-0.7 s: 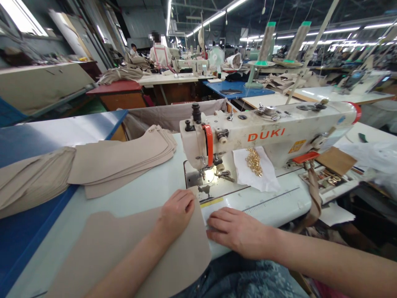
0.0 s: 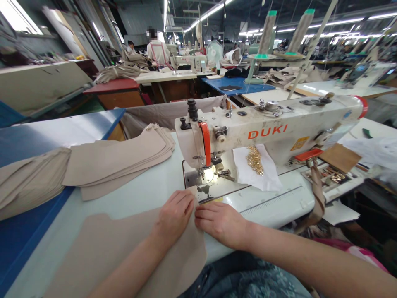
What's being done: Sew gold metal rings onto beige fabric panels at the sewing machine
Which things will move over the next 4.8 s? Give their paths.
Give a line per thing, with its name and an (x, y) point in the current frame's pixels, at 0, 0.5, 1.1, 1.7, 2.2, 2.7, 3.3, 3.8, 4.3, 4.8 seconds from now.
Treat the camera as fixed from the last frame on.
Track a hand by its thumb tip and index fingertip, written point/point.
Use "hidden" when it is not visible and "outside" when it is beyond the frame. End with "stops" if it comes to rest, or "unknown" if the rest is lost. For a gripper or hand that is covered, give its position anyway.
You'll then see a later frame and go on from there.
beige fabric panel: (133, 252) (137, 249) (135, 250) (152, 224) (155, 216) (154, 220) (151, 224) (153, 219) (151, 218) (147, 229)
left hand: (193, 200)/(197, 203) (194, 198)/(197, 201) (193, 201)/(197, 199) (201, 185)/(206, 185) (201, 178)/(204, 179) (201, 178)/(205, 179) (200, 186)/(204, 180) (199, 184)/(204, 181) (199, 184)/(203, 180) (194, 197)/(200, 189)
right hand: (198, 228)/(198, 226) (198, 228)/(197, 226) (197, 210)/(198, 209) (204, 194)/(206, 194) (205, 186)/(206, 187) (206, 186)/(206, 187) (206, 195)/(206, 194) (205, 192)/(205, 191) (205, 193)/(205, 192) (202, 202)/(203, 202)

